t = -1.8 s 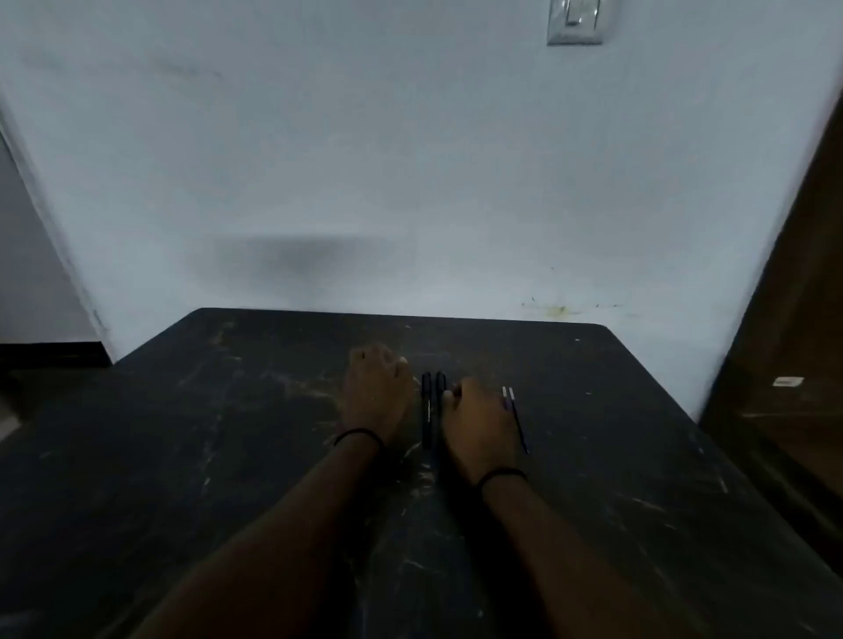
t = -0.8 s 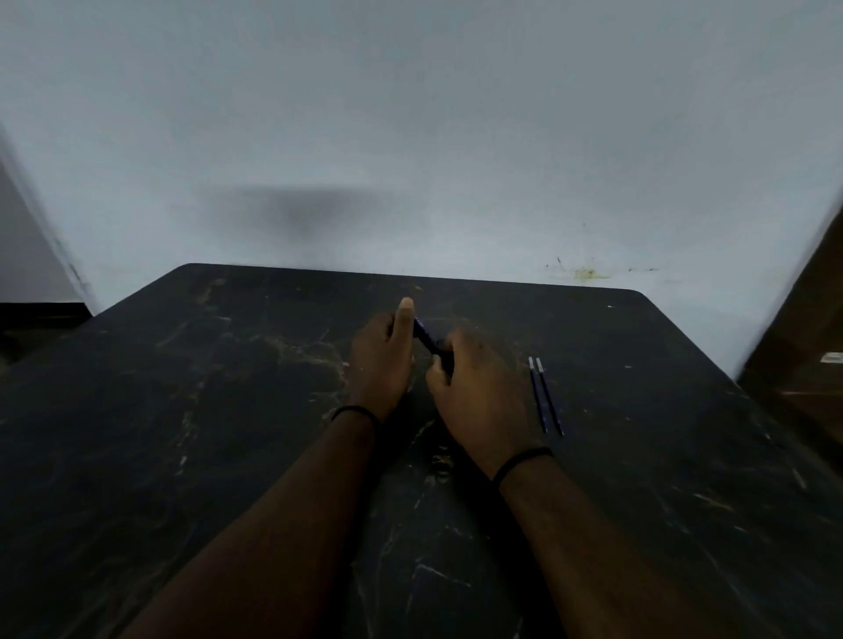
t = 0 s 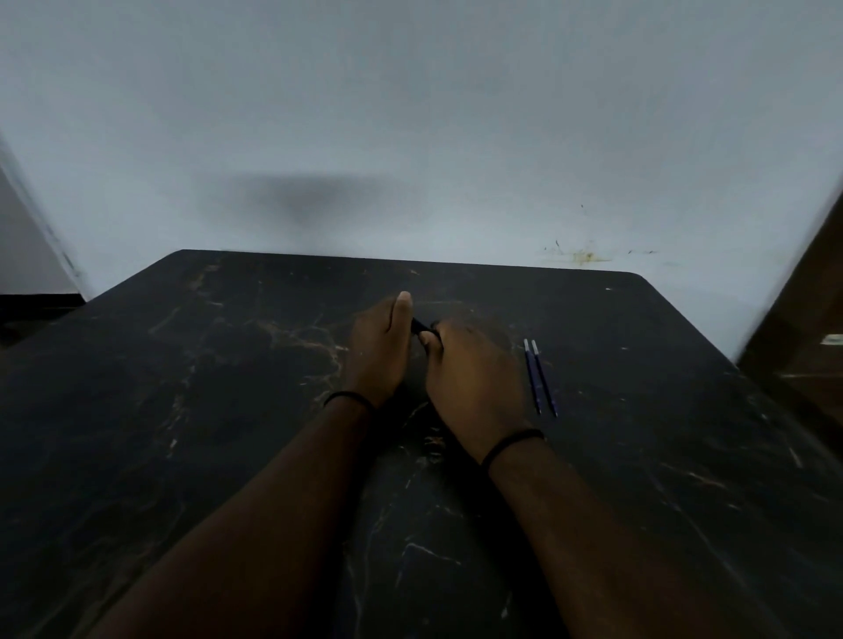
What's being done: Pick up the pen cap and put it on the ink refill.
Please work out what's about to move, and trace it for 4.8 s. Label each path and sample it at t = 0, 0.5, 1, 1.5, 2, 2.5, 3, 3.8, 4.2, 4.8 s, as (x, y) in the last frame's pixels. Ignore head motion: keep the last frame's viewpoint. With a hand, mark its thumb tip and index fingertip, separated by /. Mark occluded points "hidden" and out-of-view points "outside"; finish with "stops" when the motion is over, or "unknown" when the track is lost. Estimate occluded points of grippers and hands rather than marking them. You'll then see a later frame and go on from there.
black pen barrel: (433, 336) (440, 346) (450, 346) (460, 332) (439, 357) (430, 341) (433, 340) (439, 349) stops
pen grip section with blue tip: hidden hidden (427, 326) (442, 295) (412, 312) (409, 308) (407, 306) (411, 311) stops
left hand: (401, 293)/(406, 332) (393, 293)/(401, 331) (364, 324)/(349, 339) (391, 281)/(403, 290) (411, 306)/(439, 303) (411, 305)/(421, 315) stops
right hand: (427, 329)/(434, 348) (422, 331)/(444, 363) (439, 332)/(447, 354) (452, 324)/(449, 343) (426, 333)/(405, 353) (421, 338)/(409, 354) (419, 333)/(424, 331) (418, 344)/(430, 335) (420, 341)/(424, 341) (419, 348)/(433, 338)

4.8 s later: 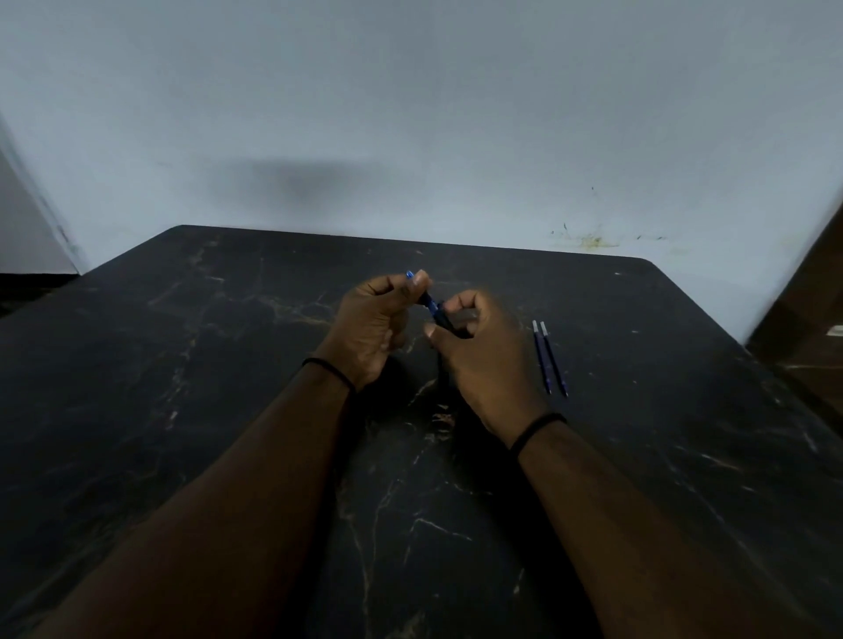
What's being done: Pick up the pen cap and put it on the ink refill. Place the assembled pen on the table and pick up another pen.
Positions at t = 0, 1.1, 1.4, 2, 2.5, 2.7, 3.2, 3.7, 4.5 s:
black pen barrel: (450, 328) (465, 323) (466, 321) (489, 297) (472, 310) (468, 314) (451, 308) stops
pen grip section with blue tip: (419, 289) (399, 329) hidden hidden hidden hidden (436, 342) stops
blue ink refill: hidden (437, 294) (440, 297) (495, 266) (476, 271) (491, 257) (522, 255) (562, 280) (568, 285)
left hand: (423, 277)/(431, 292) (410, 290)/(391, 329) (403, 315)/(375, 325) (454, 315)/(463, 300) (466, 330)/(480, 308) (463, 330)/(472, 316) (457, 316)/(457, 303) stops
right hand: (427, 324)/(443, 314) (449, 309)/(445, 322) (448, 307)/(446, 313) (486, 272)/(485, 272) (466, 274)/(468, 284) (484, 257)/(485, 257) (522, 249)/(533, 229) (570, 281)/(560, 254) (552, 283)/(548, 270)

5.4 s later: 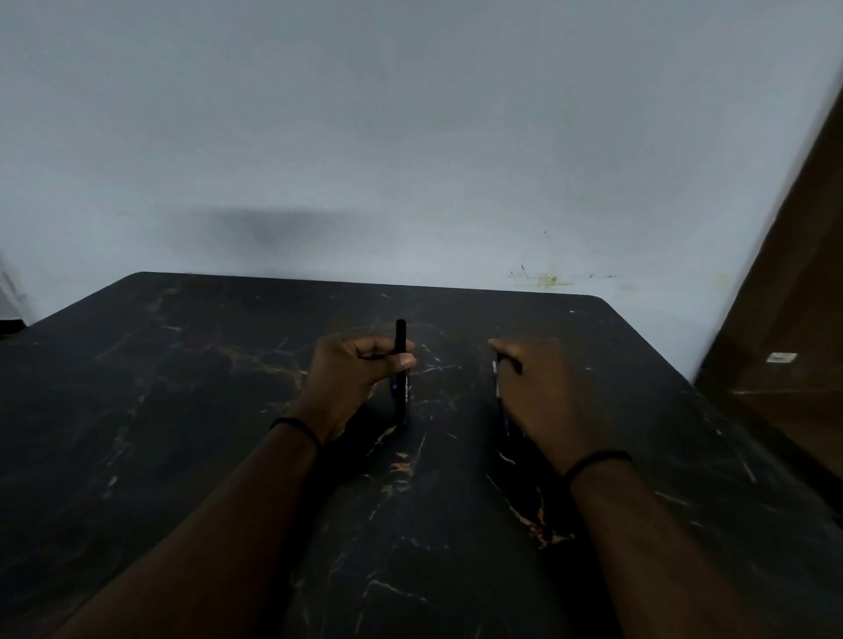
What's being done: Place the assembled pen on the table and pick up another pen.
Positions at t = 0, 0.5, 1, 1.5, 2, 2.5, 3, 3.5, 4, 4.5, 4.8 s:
blue ink refill: (530, 340) (537, 346) (536, 376) (526, 375) stops
blue ink refill: (498, 391) (498, 391) (498, 391) (498, 391) (498, 391) (498, 391) (507, 384) (501, 388) (476, 395) (460, 363) (479, 308)
right hand: (505, 357)/(490, 341) (534, 354)/(526, 343) (539, 384)/(535, 381) (535, 379)/(533, 382) (529, 372)/(534, 386) (536, 366)/(537, 385) (513, 379)/(527, 399) (496, 384)/(521, 392) (486, 386)/(499, 393) (445, 372)/(463, 395) (460, 331)/(475, 297)

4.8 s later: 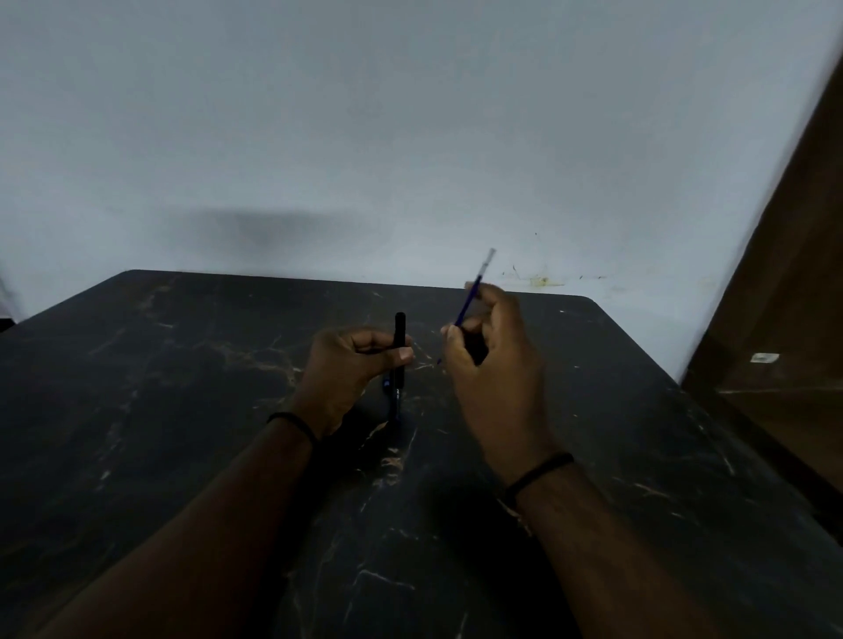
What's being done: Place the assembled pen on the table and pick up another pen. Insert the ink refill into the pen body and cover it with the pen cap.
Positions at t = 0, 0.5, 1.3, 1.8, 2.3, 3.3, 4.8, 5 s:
black pen barrel: (399, 348) (412, 356) (411, 352) (431, 352) (437, 373) (437, 376) (437, 375) (444, 368)
pen grip section with blue tip: (387, 385) (387, 385) (387, 385) (387, 385) (387, 385) (367, 370) (381, 326) (400, 337)
blue ink refill: (466, 304) (470, 300) (481, 313) (448, 320) (440, 324) (441, 326) (409, 354) hidden
left hand: (407, 357)/(407, 342) (418, 365)/(418, 346) (421, 363)/(424, 344) (438, 356)/(438, 339) (386, 354)/(360, 371) (370, 364)/(348, 369) (373, 315)/(383, 329) (391, 322)/(395, 334)
right hand: (449, 328)/(464, 294) (453, 319)/(486, 267) (488, 310)/(465, 306) (440, 332)/(439, 336) (433, 341)/(433, 349) (434, 341)/(435, 352) (414, 364)/(421, 378) (423, 360)/(424, 363)

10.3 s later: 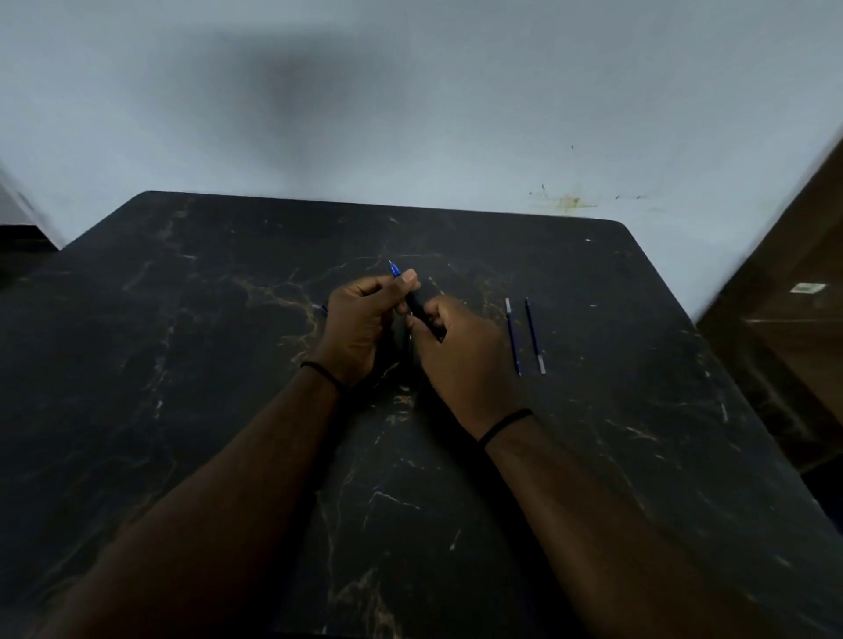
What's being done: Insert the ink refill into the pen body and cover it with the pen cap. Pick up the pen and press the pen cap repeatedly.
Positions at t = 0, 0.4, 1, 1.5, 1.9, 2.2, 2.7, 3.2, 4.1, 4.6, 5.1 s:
black pen cap: (324, 308) (331, 299) (341, 285) (350, 273) (353, 270) (379, 275) (384, 290) (387, 294) (401, 294) (437, 288) (433, 294)
pen grip section with blue tip: (402, 281) (400, 281) (408, 271) (399, 283) (385, 299) hidden hidden hidden hidden hidden hidden
black capped pen: (406, 329) (406, 329) (406, 329) (406, 329) (406, 329) (406, 329) (406, 329) (406, 329) (407, 312) (408, 303) (397, 290)
left hand: (408, 280)/(412, 295) (409, 273)/(404, 302) (354, 292)/(318, 307) (340, 265)/(359, 276) (346, 266)/(361, 273) (371, 271)/(387, 276) (372, 266)/(391, 285) (370, 268)/(397, 293) (391, 260)/(418, 280) (422, 304)/(394, 315) (402, 294)/(386, 311)
right hand: (414, 316)/(421, 322) (413, 314)/(415, 332) (424, 306)/(420, 328) (417, 311)/(416, 326) (407, 321)/(410, 330) (407, 321)/(413, 331) (414, 321)/(423, 315) (412, 317)/(416, 316) (410, 319)/(421, 328) (434, 314)/(450, 325) (423, 307)/(448, 310)

